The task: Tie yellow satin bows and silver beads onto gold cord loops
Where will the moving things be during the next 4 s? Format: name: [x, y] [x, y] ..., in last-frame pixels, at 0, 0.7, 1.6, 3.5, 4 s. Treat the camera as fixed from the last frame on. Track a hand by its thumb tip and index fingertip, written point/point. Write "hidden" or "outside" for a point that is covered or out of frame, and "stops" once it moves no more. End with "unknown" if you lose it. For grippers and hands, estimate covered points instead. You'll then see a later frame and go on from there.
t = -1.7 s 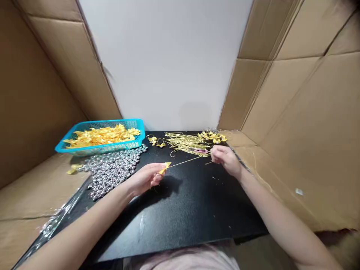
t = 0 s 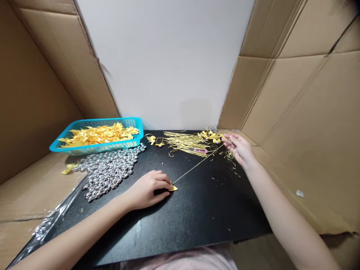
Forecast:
gold cord with needle: [197, 165] [200, 167] [197, 183] [214, 202] [214, 202]
left hand: [168, 195]/[175, 194] [156, 178]/[166, 168] [205, 166]/[199, 168] [230, 134]/[239, 134] [167, 185]/[164, 179]
right hand: [228, 136]/[230, 136] [231, 134]/[231, 136] [217, 200]/[216, 203] [194, 147]/[194, 144] [200, 139]/[199, 140]

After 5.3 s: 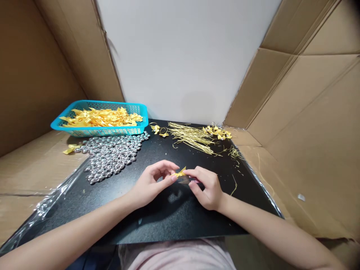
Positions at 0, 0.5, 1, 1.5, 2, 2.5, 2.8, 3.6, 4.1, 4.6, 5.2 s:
gold cord with needle: [232, 192] [232, 192] [233, 191] [233, 192] [233, 191] [233, 192] [233, 191] [233, 192] [233, 191] [234, 191] [213, 197]
pink thread snips: [190, 177] [188, 174] [186, 176] [189, 173] [188, 176] [188, 175] [188, 175] [188, 176] [187, 176] [187, 177] [197, 155]
right hand: [191, 183]/[184, 175] [190, 179]/[184, 175] [189, 177]/[184, 177] [190, 174]/[187, 176] [189, 177]/[185, 177] [188, 177]/[185, 178] [188, 176]/[186, 176] [188, 178]/[185, 178] [188, 178]/[186, 177] [187, 179]/[185, 178] [197, 157]/[194, 155]

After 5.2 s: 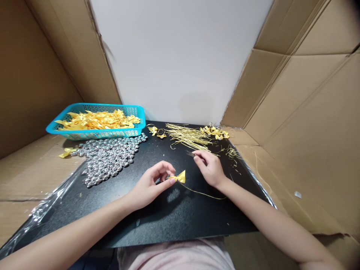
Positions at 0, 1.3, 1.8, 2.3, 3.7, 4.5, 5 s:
yellow satin bow: [179, 177] [206, 67] [145, 105] [167, 147] [166, 165] stops
gold cord with needle: [211, 197] [208, 129] [196, 137] [209, 149] [184, 192] stops
pink thread snips: [194, 155] [202, 142] stops
left hand: [176, 179]/[174, 175] [189, 72]/[189, 79] [145, 107]/[142, 112] [166, 145]/[165, 151] [138, 159]/[137, 162] [179, 161]/[180, 157] [184, 169]/[184, 164]
right hand: [194, 157]/[192, 156] [216, 153]/[215, 164] [237, 159]/[234, 158] [277, 146]/[276, 152] [177, 171]/[181, 171] [187, 169]/[185, 173] [185, 170]/[183, 174]

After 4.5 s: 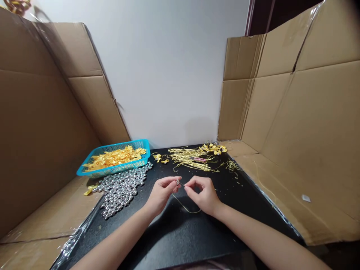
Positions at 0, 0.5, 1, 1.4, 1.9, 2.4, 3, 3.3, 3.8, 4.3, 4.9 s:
yellow satin bow: [168, 187] [168, 187] [168, 187] [169, 176] [185, 185] [185, 189] [184, 193] [185, 201] [184, 198] [185, 196] [186, 192]
gold cord with needle: [188, 211] [188, 210] [186, 207] [167, 131] [177, 146] [173, 143] [181, 150] [187, 157] hidden hidden hidden
silver bead: [178, 182] [181, 186] [180, 176] hidden hidden hidden [186, 193] [187, 200] [186, 197] [188, 199] [188, 200]
left hand: [178, 182]/[180, 178] [183, 189]/[184, 184] [180, 159]/[179, 164] [164, 84]/[163, 88] [166, 95]/[168, 98] [165, 167]/[177, 173] [182, 181]/[191, 177] [187, 204]/[192, 185] [185, 202]/[190, 180] [185, 207]/[189, 181] [185, 197]/[189, 178]
right hand: [187, 188]/[186, 192] [185, 189]/[184, 193] [177, 181]/[179, 181] [190, 127]/[189, 126] [163, 99]/[164, 102] [166, 84]/[166, 86] [173, 97]/[173, 99] [181, 106]/[181, 108] [188, 192]/[189, 196] [187, 189]/[186, 193] [188, 185]/[187, 187]

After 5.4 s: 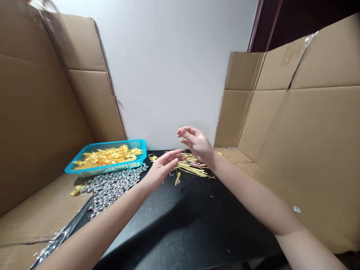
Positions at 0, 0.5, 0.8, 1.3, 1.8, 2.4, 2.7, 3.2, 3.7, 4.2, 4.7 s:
yellow satin bow: [178, 178] [176, 176] [193, 177] [186, 168] [186, 184] [181, 195] [177, 195] [178, 197] [179, 189] [181, 189] [175, 177]
gold cord with needle: [179, 156] [180, 141] [190, 137] [186, 137] [183, 145] [193, 186] [192, 194] [192, 209] [182, 214] [189, 179] [188, 183]
silver bead: [179, 181] [178, 177] hidden hidden hidden hidden hidden [178, 210] [185, 204] [186, 195] [181, 195]
left hand: [178, 160]/[182, 152] [177, 171]/[178, 163] [185, 180]/[188, 171] [183, 169]/[189, 173] [182, 184]/[184, 180] [185, 196]/[180, 201] [181, 198]/[179, 199] [179, 202]/[180, 195] [180, 190]/[177, 192] [181, 190]/[181, 189] [175, 179]/[174, 178]
right hand: [178, 130]/[179, 133] [180, 97]/[180, 101] [181, 85]/[181, 89] [183, 90]/[182, 94] [177, 92]/[176, 99] [184, 162]/[187, 167] [183, 203]/[180, 207] [183, 195]/[181, 198] [182, 187]/[181, 190] [187, 141]/[187, 145] [188, 144]/[188, 147]

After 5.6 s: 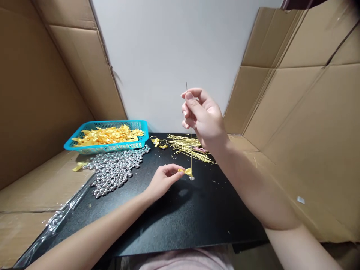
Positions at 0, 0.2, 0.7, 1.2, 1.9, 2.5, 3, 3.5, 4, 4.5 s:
gold cord with needle: [191, 147] [186, 146] [184, 152] [186, 147] [185, 182] [184, 191] [184, 192] [184, 191] [184, 196] [184, 197]
silver bead: [192, 178] [182, 177] [178, 181] [182, 175] [182, 189] [177, 193] stops
left hand: [185, 173]/[186, 173] [186, 174]/[186, 173] [182, 167]/[181, 167] [182, 166]/[182, 167] [182, 170]/[179, 173] [180, 172]/[178, 174] [179, 173]/[178, 175] [176, 178]/[179, 180] stops
right hand: [184, 88]/[179, 94] [182, 80]/[178, 88] [180, 107]/[181, 110] [180, 99]/[181, 105] [185, 170]/[189, 177] [184, 177]/[189, 184] stops

